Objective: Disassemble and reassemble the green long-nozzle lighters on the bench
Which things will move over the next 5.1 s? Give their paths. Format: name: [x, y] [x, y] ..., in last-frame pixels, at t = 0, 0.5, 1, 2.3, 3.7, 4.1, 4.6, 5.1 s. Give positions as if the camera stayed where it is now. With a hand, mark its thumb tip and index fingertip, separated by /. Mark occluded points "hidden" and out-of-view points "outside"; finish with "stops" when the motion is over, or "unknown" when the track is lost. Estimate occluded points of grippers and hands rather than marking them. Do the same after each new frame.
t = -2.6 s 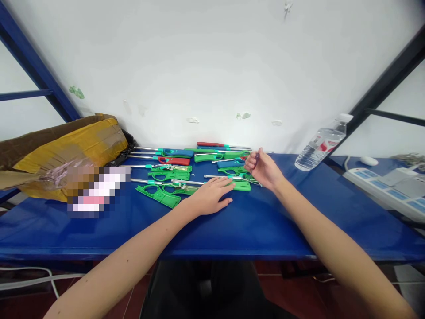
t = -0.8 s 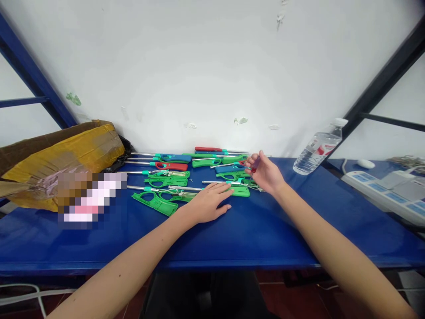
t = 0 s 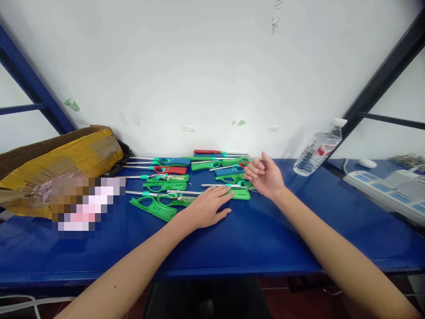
right hand: [259, 150]/[264, 169] [258, 149]/[263, 168] [255, 152]/[257, 167] [262, 150]/[266, 172] [255, 155]/[257, 163] [261, 150]/[267, 169] [261, 149]/[266, 170] [257, 153]/[258, 167]

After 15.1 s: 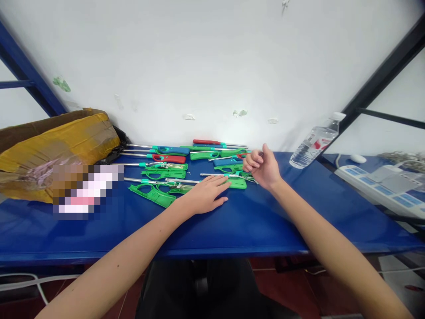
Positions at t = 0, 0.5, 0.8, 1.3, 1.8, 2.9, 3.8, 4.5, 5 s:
thin metal wire: [262, 152] [259, 150] [260, 151] [262, 151] [259, 149] [258, 153] [252, 154] [256, 148] [255, 148]
right hand: [264, 142]/[263, 164] [261, 139]/[260, 159] [261, 144]/[262, 159] [263, 140]/[263, 160] [259, 143]/[259, 155] [260, 147]/[261, 161] [251, 152]/[252, 160] [256, 142]/[254, 153] [257, 141]/[254, 150]

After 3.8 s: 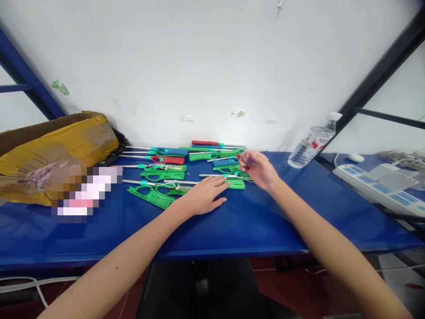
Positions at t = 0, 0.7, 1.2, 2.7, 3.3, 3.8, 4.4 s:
thin metal wire: [250, 154] [253, 149] [253, 149] [257, 150] stops
right hand: [248, 152]/[249, 161] [253, 143]/[252, 154] [254, 142]/[251, 151] [255, 140]/[252, 154] [259, 141]/[257, 152] [259, 141]/[254, 154] [256, 142]/[254, 155]

